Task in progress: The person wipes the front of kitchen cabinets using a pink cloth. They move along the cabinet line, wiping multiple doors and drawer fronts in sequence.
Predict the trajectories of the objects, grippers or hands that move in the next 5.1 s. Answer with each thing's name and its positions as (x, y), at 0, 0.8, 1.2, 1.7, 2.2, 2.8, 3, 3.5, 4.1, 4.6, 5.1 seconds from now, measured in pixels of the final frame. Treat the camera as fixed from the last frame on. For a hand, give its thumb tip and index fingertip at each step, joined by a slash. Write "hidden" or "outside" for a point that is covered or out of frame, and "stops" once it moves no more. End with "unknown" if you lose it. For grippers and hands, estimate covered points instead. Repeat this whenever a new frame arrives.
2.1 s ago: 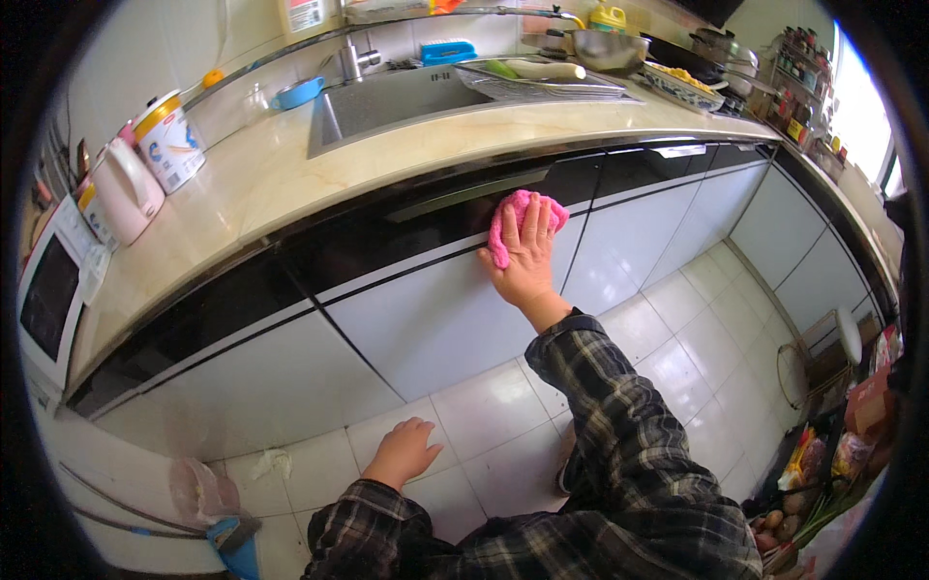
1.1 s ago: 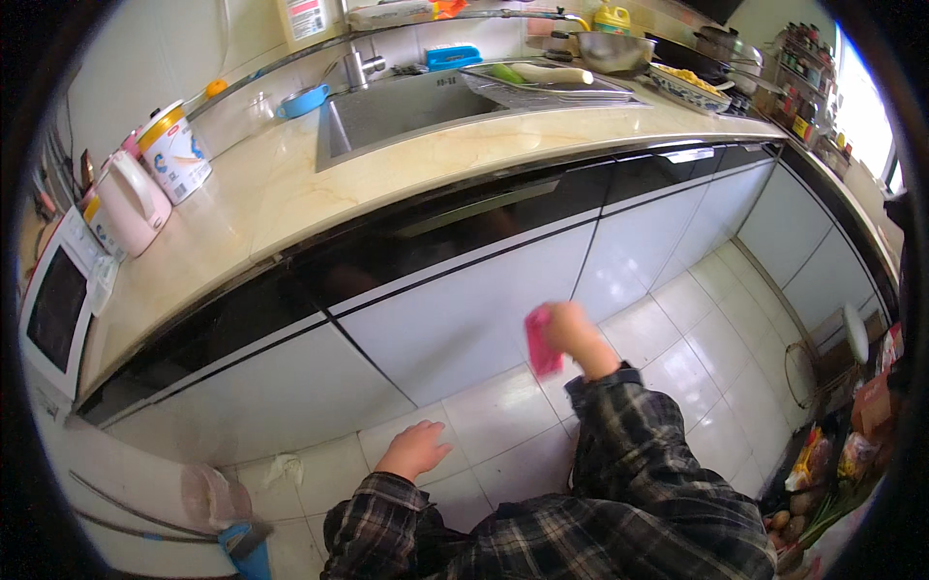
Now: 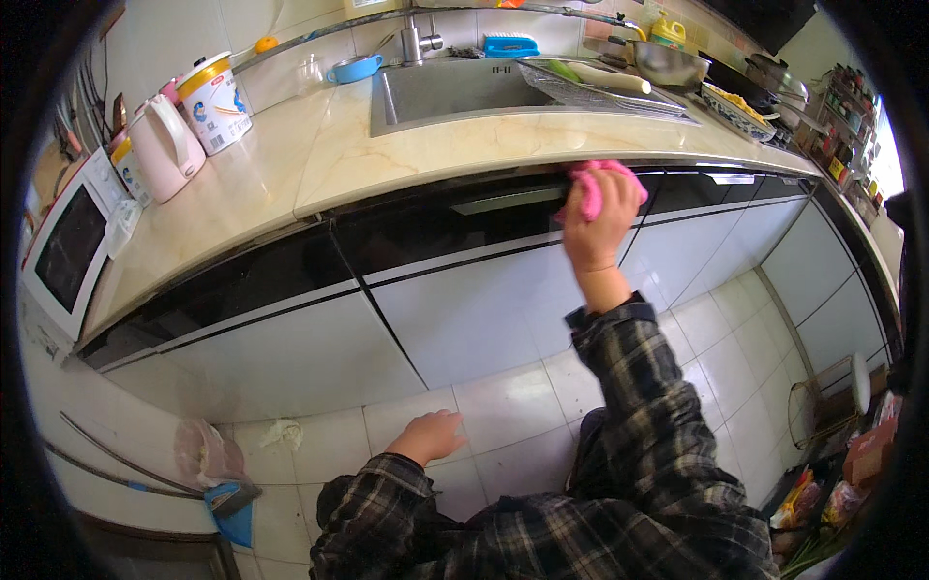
pink cloth: (604, 188) (621, 241) (428, 315) (445, 339) (444, 228) (441, 297) (401, 249) (583, 233) (651, 206) (609, 243) (657, 242)
left hand: (462, 439)/(456, 421) (456, 447)/(450, 426) (469, 442)/(460, 427) (473, 432)/(466, 417) (477, 448)/(468, 431) (478, 435)/(469, 419) (481, 432)/(471, 417) (469, 434)/(461, 422) (463, 439)/(458, 419) stops
right hand: (575, 183)/(585, 167) (588, 230)/(629, 216) (443, 337)/(410, 329) (453, 359)/(431, 351) (413, 306)/(412, 248) (438, 330)/(413, 306) (386, 283)/(353, 262) (557, 222)/(603, 195) (639, 199)/(677, 182) (587, 238)/(628, 218) (675, 230)/(659, 231)

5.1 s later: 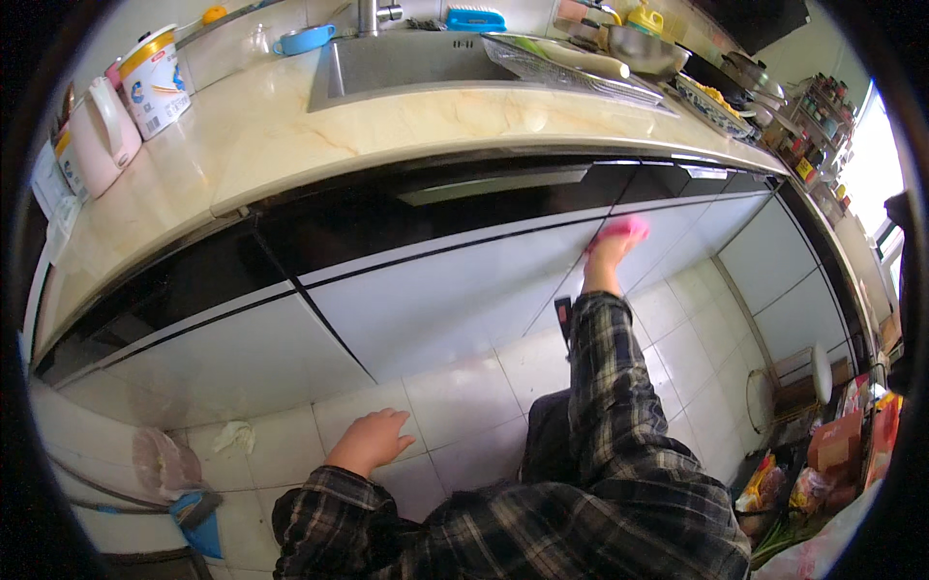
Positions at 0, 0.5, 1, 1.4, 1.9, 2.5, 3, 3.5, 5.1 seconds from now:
pink cloth: (621, 232) (647, 199) (599, 212) (467, 274) (373, 238) (406, 305) (432, 381) (440, 328) (404, 268)
left hand: (412, 440)/(405, 416) (415, 439)/(408, 416) (417, 439)/(410, 418) (426, 430)/(414, 418) (424, 400)/(416, 375) (394, 365)/(366, 337) (425, 363)/(432, 364) (416, 297)/(439, 294) (409, 292)/(435, 274)
right hand: (641, 221)/(623, 221) (645, 191)/(659, 182) (581, 204)/(612, 186) (447, 301)/(425, 286) (357, 282)/(324, 259) (406, 355)/(382, 311) (463, 410)/(436, 373) (530, 391)/(529, 354) (567, 414)/(568, 391)

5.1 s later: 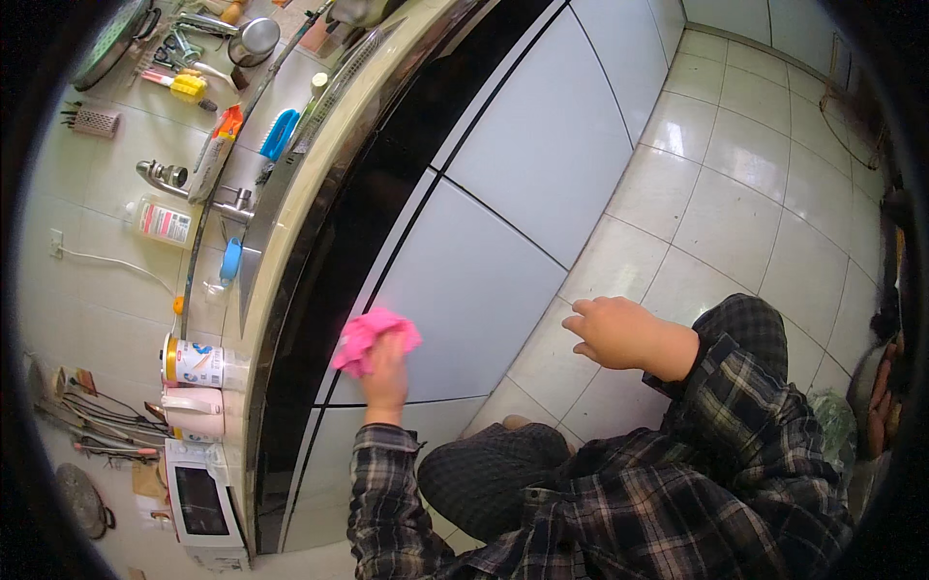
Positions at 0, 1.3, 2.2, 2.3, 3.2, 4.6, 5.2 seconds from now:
pink cloth: (374, 341) (404, 227) (558, 360) (555, 349) (337, 363) (471, 270) (423, 228)
left hand: (395, 349)/(396, 327) (440, 242)/(427, 206) (539, 336)/(553, 335) (529, 334)/(549, 330) (374, 371)/(338, 354) (470, 294)/(476, 265) (447, 253)/(436, 216)
right hand: (584, 351)/(573, 326) (581, 361)/(585, 343) (582, 356)/(587, 337) (586, 357)/(587, 338) (600, 342)/(591, 320) (587, 362)/(589, 341) (590, 366)/(589, 344)

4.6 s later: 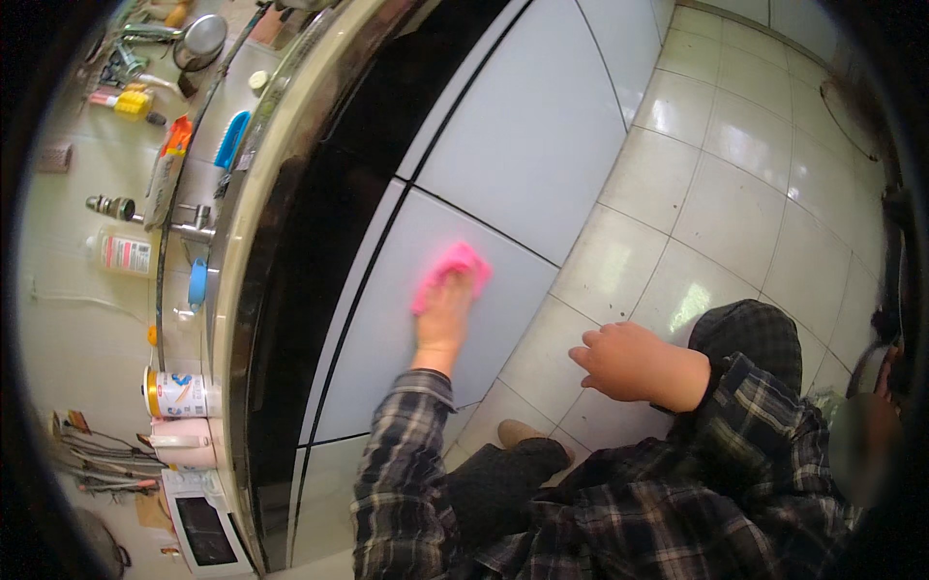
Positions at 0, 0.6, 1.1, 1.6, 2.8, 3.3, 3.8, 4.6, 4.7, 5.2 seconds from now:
pink cloth: (453, 277) (396, 238) (489, 295) (518, 307) (432, 315) (316, 391) (351, 319) (322, 373) (329, 334) (310, 394)
left hand: (454, 304)/(458, 272) (425, 264)/(410, 223) (486, 318)/(495, 290) (519, 328)/(530, 305) (441, 335)/(442, 300) (351, 384)/(320, 371) (384, 336)/(380, 301) (353, 375)/(332, 352) (357, 344)/(340, 316) (337, 401)/(317, 377)
right hand: (589, 384)/(591, 360) (592, 389)/(591, 363) (607, 394)/(602, 382) (614, 392)/(612, 370) (601, 378)/(603, 356) (610, 384)/(595, 360) (600, 378)/(592, 355) (615, 359)/(604, 335) (611, 357)/(600, 334) (620, 349)/(612, 326)

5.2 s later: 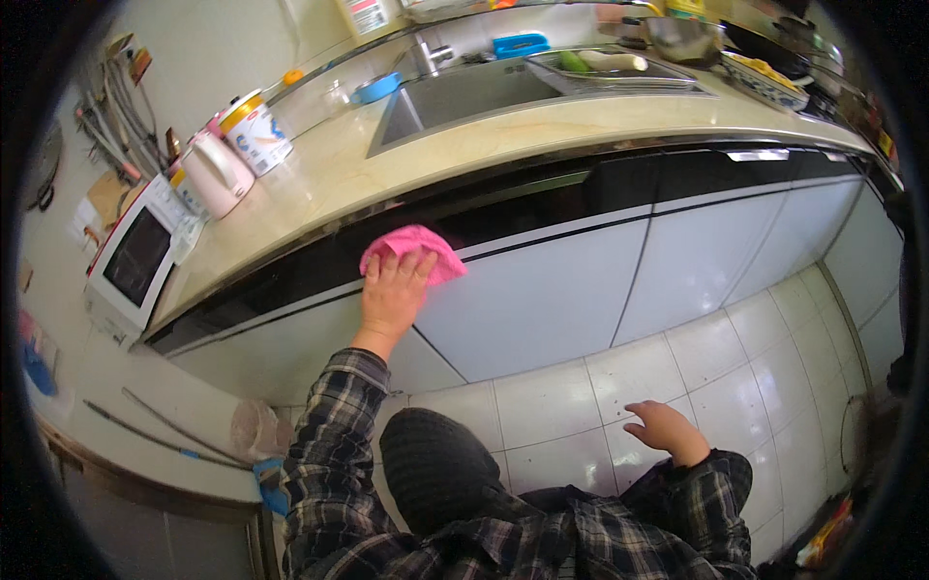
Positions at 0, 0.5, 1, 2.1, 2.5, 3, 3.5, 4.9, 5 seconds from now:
pink cloth: (411, 254) (381, 266) (302, 298) (341, 324) (243, 323) (360, 286) (429, 352) (289, 344) (290, 325)
left hand: (423, 280)/(435, 249) (384, 291)/(390, 265) (336, 303)/(311, 285) (350, 341)/(354, 319) (265, 325)/(244, 311) (380, 311)/(383, 283) (430, 370)/(447, 352) (295, 331)/(272, 334) (314, 321)/(284, 318)
right hand: (627, 426)/(630, 409) (629, 414)/(631, 399) (622, 450)/(628, 423) (582, 499)/(593, 472) (603, 474)/(612, 448) (587, 460)/(594, 443) (584, 456)/(590, 440) (607, 454)/(610, 434) (609, 451)/(612, 433)

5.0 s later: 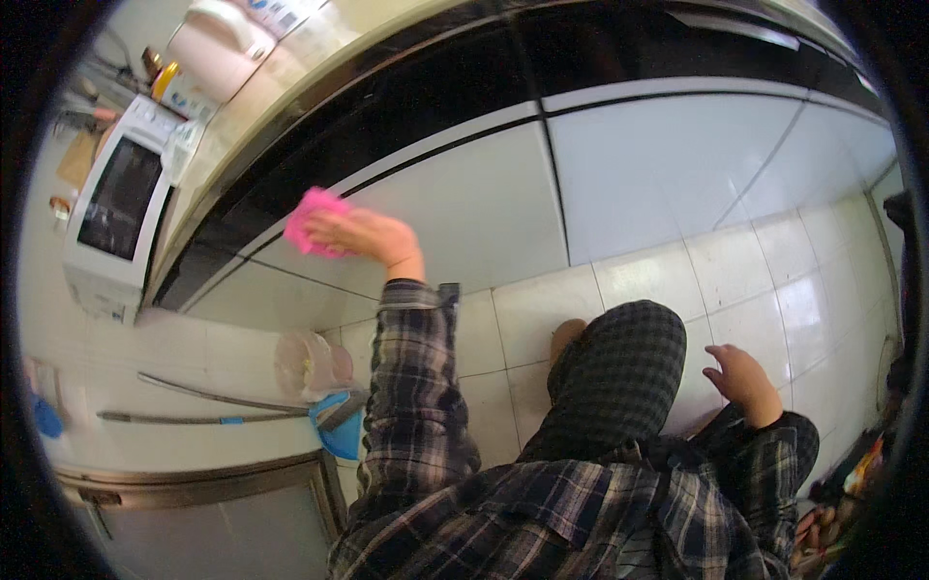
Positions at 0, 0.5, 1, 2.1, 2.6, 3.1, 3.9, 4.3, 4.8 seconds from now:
pink cloth: (319, 222) (352, 261) (297, 247) (483, 249) (735, 203) (827, 209) (814, 220) (799, 240) (821, 249)
left hand: (352, 211)/(311, 214) (362, 253)/(338, 256) (316, 232)/(277, 231) (475, 243)/(452, 229) (731, 175)/(724, 160) (847, 217)/(836, 179) (705, 143)/(733, 105) (593, 45)/(611, 1) outside
right hand: (708, 371)/(711, 349) (730, 359)/(734, 338) (775, 346)/(775, 328) (784, 289)/(784, 272) (802, 240)/(799, 226) (832, 204)/(798, 180) (842, 224)/(817, 195) (828, 232)/(803, 214) (850, 244)/(827, 226)

